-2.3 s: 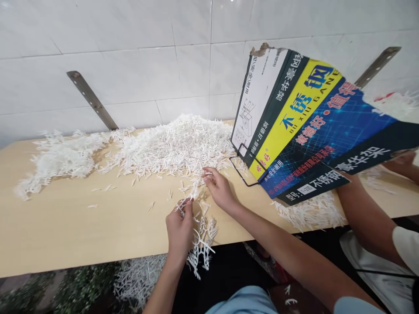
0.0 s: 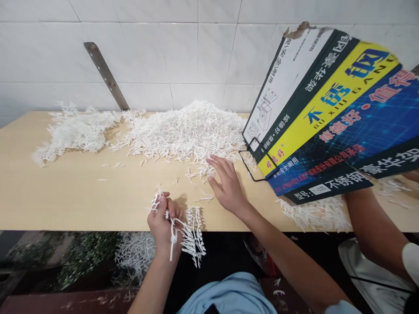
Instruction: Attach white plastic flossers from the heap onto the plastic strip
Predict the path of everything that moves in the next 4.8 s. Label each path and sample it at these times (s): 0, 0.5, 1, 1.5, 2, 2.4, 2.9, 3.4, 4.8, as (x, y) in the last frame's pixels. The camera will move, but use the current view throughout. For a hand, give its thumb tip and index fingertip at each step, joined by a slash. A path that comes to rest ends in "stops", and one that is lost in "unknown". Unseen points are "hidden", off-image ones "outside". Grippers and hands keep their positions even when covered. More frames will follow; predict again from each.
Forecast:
white plastic branched strip with flossers: (183, 229) (192, 243) (247, 227) (254, 232) (253, 239) (248, 230) (254, 243) (239, 242) (206, 235)
left hand: (166, 193)/(168, 196) (185, 191)/(187, 194) (207, 194)/(208, 215) (253, 244)/(251, 232) (220, 223)/(246, 239) (199, 224)/(216, 214) (206, 266)/(226, 229) (189, 235)/(189, 265) (188, 227)/(180, 218)
right hand: (211, 178)/(205, 163) (207, 251)/(203, 235) (267, 220)/(261, 227) (276, 222)/(268, 226) (287, 222)/(286, 240) (287, 218)/(288, 229) (318, 234)/(320, 241) (292, 228)/(294, 234) (241, 220)/(235, 227)

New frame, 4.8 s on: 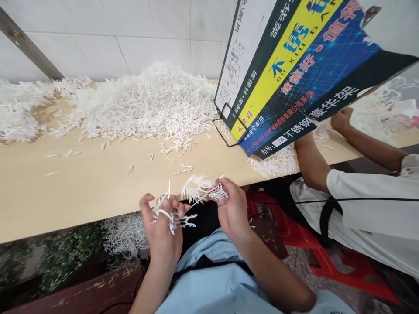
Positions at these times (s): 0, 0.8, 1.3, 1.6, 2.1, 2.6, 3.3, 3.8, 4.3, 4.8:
white plastic branched strip with flossers: (190, 199) (189, 179) (187, 171) (182, 164) (184, 170) (181, 174) (178, 168) (182, 168) (192, 163) (192, 166)
left hand: (171, 196)/(162, 191) (191, 177)/(192, 187) (183, 177)/(189, 179) (181, 172)/(187, 172) (181, 175)/(188, 171) (180, 175)/(184, 174) (178, 168)/(181, 168) (180, 172)/(185, 171) (183, 175)/(192, 165) (182, 175)/(190, 176)
right hand: (220, 179)/(216, 186) (216, 169)/(212, 179) (198, 128)/(195, 145) (188, 154)/(181, 139) (196, 134)/(192, 123) (206, 120)/(201, 121) (186, 142)/(182, 136) (190, 133)/(184, 126) (190, 136)/(190, 144) (187, 145)/(179, 142)

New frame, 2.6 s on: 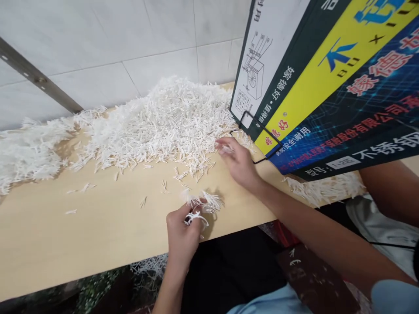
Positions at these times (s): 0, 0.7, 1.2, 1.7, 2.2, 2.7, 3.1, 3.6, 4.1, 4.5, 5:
white plastic branched strip with flossers: (200, 208) (196, 201) (200, 199) (212, 193) (213, 200) (219, 210) (217, 207) (199, 200) (180, 202) stops
left hand: (198, 210)/(203, 206) (196, 203)/(199, 198) (199, 206)/(203, 201) (202, 209)/(211, 193) (201, 209)/(210, 207) (203, 216)/(214, 209) (202, 213)/(213, 202) (195, 208)/(201, 202) (184, 200)/(186, 196) unknown
right hand: (225, 140)/(218, 140) (203, 172)/(197, 162) (207, 161)/(198, 150) (207, 161)/(207, 169) (205, 178)/(194, 171) (226, 140)/(225, 150) (202, 185)/(201, 185) (211, 152)/(202, 150) (219, 278)/(219, 279) (234, 290)/(219, 271) (203, 232)/(189, 224)

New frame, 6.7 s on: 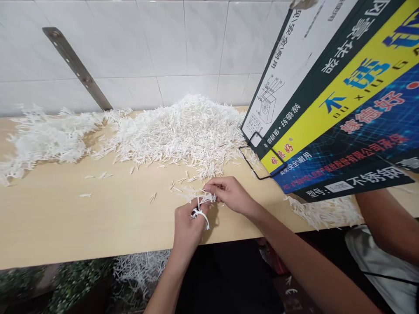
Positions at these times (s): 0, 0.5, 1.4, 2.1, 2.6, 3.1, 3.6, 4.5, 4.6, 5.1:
left hand: (207, 202)/(205, 213) (205, 199)/(206, 211) (212, 205)/(215, 208) (199, 192)/(203, 210) (201, 196)/(202, 207) (201, 197)/(202, 206) (201, 196)/(206, 211) (195, 194)/(199, 208) (197, 194)/(201, 209) (197, 198)/(200, 213)
right hand: (204, 191)/(201, 194) (219, 173)/(213, 172) (221, 178)/(223, 186) (220, 178)/(215, 177) (270, 195)/(269, 175) (300, 194)/(318, 192) (213, 188)/(209, 185) (196, 193)/(195, 195) (201, 190)/(197, 186) (203, 199)/(205, 199)

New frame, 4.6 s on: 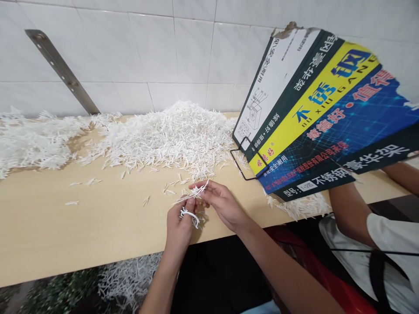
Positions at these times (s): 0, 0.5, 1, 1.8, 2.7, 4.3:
white plastic branched strip with flossers: (191, 202) (192, 207) (189, 222) (172, 267) (140, 297) hidden
left hand: (193, 195)/(197, 210) (193, 200)/(196, 214) (189, 215)/(191, 231) (165, 244)/(171, 265) (146, 279)/(140, 271) unknown
right hand: (197, 192)/(193, 188) (199, 199)/(200, 200) (210, 210)/(204, 218) (205, 201)/(200, 189) (224, 191)/(218, 182) (159, 234)/(150, 217)

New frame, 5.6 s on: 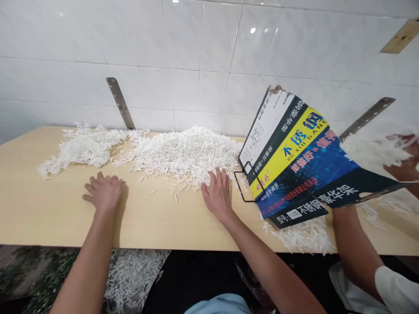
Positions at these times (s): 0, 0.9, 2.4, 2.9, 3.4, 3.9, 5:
right hand: (206, 183)/(210, 173) (210, 180)/(210, 173) (183, 132)/(178, 134) (178, 120)/(176, 123) (191, 114)/(186, 118) (192, 160)/(189, 166) (164, 228)/(160, 232)

